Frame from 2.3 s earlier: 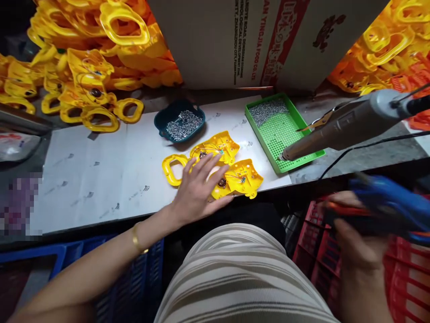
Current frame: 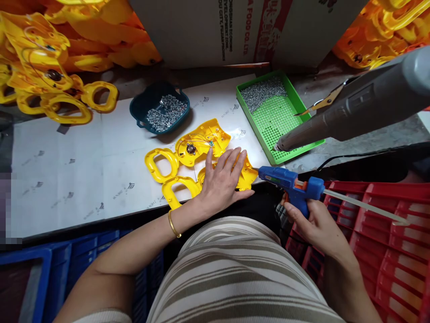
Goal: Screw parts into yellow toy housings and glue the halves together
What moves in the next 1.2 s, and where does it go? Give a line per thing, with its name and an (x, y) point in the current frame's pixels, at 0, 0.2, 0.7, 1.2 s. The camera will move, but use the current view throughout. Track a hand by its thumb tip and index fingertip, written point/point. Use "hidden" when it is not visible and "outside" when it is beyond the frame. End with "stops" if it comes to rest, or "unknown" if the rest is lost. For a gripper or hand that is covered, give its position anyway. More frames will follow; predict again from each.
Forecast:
blue hot glue gun: (292, 185) (291, 185) (282, 163) (261, 140)
left hand: (252, 189)/(246, 153) (252, 189)/(245, 153) (247, 189)/(239, 151) (228, 143)/(216, 112)
right hand: (284, 204)/(285, 208) (285, 205)/(285, 208) (272, 185)/(270, 184) (254, 158)/(257, 166)

